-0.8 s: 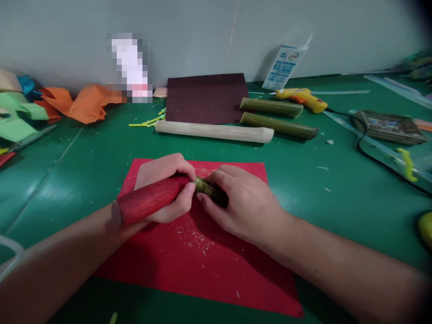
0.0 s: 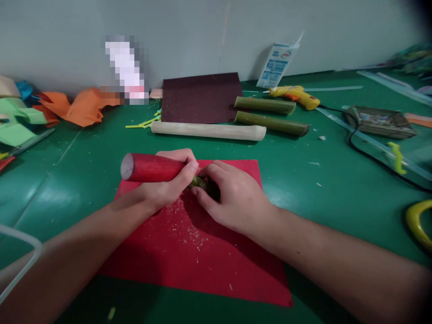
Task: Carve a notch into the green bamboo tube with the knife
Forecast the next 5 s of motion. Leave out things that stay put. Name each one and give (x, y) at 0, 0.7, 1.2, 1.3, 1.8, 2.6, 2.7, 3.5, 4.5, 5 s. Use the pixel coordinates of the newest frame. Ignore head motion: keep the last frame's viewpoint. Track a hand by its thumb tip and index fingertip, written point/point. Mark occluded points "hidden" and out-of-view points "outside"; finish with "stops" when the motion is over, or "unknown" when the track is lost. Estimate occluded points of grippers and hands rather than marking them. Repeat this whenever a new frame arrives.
red-handled carving knife: (161, 169) (153, 162) (165, 186) (164, 174) (153, 159) (166, 163) (171, 165) (167, 167) (155, 156) (158, 158)
left hand: (194, 162)/(189, 178) (189, 166)/(184, 181) (204, 168)/(189, 186) (203, 164)/(188, 183) (193, 157)/(182, 177) (198, 160)/(187, 178) (200, 162)/(187, 179) (201, 164)/(188, 182) (196, 158)/(185, 176) (197, 162)/(183, 180)

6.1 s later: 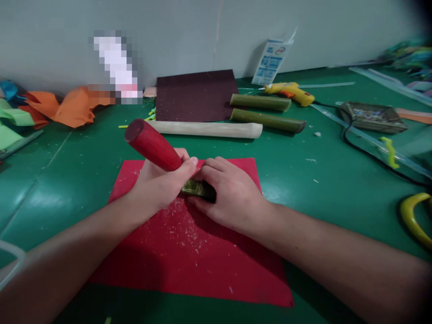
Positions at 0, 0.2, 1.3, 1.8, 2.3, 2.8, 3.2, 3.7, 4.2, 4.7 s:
red-handled carving knife: (158, 150) (164, 159) (158, 163) (155, 164) (159, 170) (160, 166) (150, 161) (143, 166) (160, 170) (154, 161)
left hand: (196, 159)/(184, 176) (198, 163)/(184, 179) (194, 161)/(184, 179) (195, 161)/(185, 179) (197, 166)/(185, 185) (196, 163)/(186, 181) (192, 161)/(182, 180) (192, 164)/(180, 185) (196, 163)/(186, 182) (193, 160)/(183, 178)

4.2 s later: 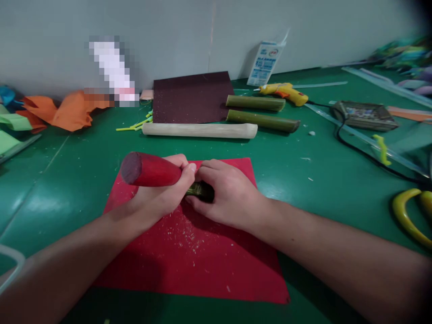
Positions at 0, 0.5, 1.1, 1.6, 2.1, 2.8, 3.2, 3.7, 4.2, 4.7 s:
red-handled carving knife: (157, 172) (151, 163) (143, 165) (148, 159) (70, 171) (143, 163) (152, 160) (170, 174) (148, 178) (141, 162)
left hand: (192, 164)/(183, 182) (189, 161)/(180, 179) (187, 165)/(177, 185) (191, 169)/(179, 187) (155, 143)/(150, 177) (187, 158)/(178, 178) (189, 161)/(178, 181) (197, 168)/(186, 185) (189, 166)/(178, 186) (184, 163)/(187, 170)
right hand: (192, 195)/(195, 189) (192, 195)/(194, 188) (193, 195)/(198, 188) (192, 195)/(197, 187) (194, 192)/(191, 180) (191, 195)/(194, 186) (189, 195)/(193, 187) (190, 193)/(194, 188) (190, 195)/(195, 186) (190, 195)/(193, 183)

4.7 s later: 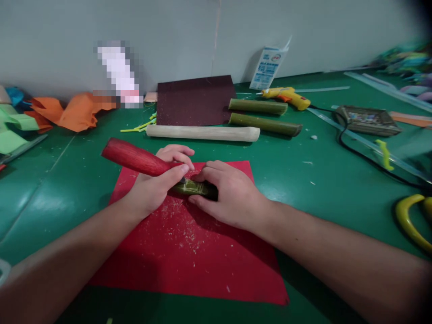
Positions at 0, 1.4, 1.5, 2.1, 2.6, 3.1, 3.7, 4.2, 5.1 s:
red-handled carving knife: (145, 163) (145, 171) (145, 170) (155, 171) (150, 178) (154, 171) (151, 163) (142, 163) (144, 164)
left hand: (187, 165)/(190, 172) (183, 162)/(182, 180) (184, 161)/(182, 180) (191, 165)/(185, 183) (191, 171)/(180, 191) (189, 165)/(179, 185) stops

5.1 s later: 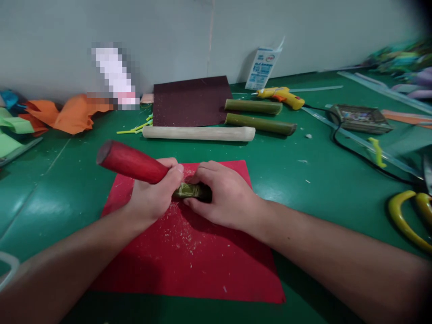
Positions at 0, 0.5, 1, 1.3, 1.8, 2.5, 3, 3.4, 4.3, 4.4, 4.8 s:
red-handled carving knife: (139, 166) (144, 159) (131, 176) (133, 178) (139, 178) (132, 175) (141, 178) (139, 170) (145, 177) (143, 174) (144, 173)

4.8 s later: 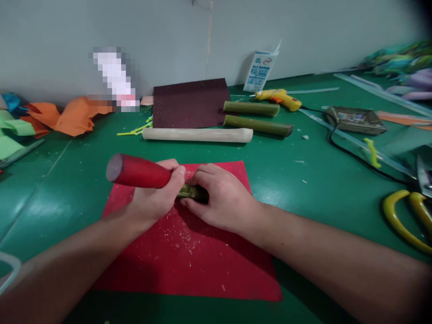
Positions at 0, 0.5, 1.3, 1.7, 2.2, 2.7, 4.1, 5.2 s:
red-handled carving knife: (145, 174) (140, 176) (120, 165) (135, 181) (217, 185) (240, 169) (213, 156) (209, 164)
green bamboo tube with carved notch: (190, 192) (190, 192) (184, 191) (183, 192) (178, 199) (189, 194) (185, 191) (184, 190)
left hand: (182, 168)/(174, 188) (179, 171)/(170, 192) (170, 157)/(169, 180) (171, 160)/(178, 167) (204, 207)/(189, 152) (182, 204)/(184, 194) (184, 197)/(186, 185) (187, 196)/(188, 185)
right hand: (186, 198)/(188, 190) (185, 199)/(187, 193) (193, 195)/(187, 184) (187, 192)/(185, 170) (188, 187)/(182, 170) (187, 164)/(194, 173) (174, 168)/(183, 179) (168, 169)/(180, 182)

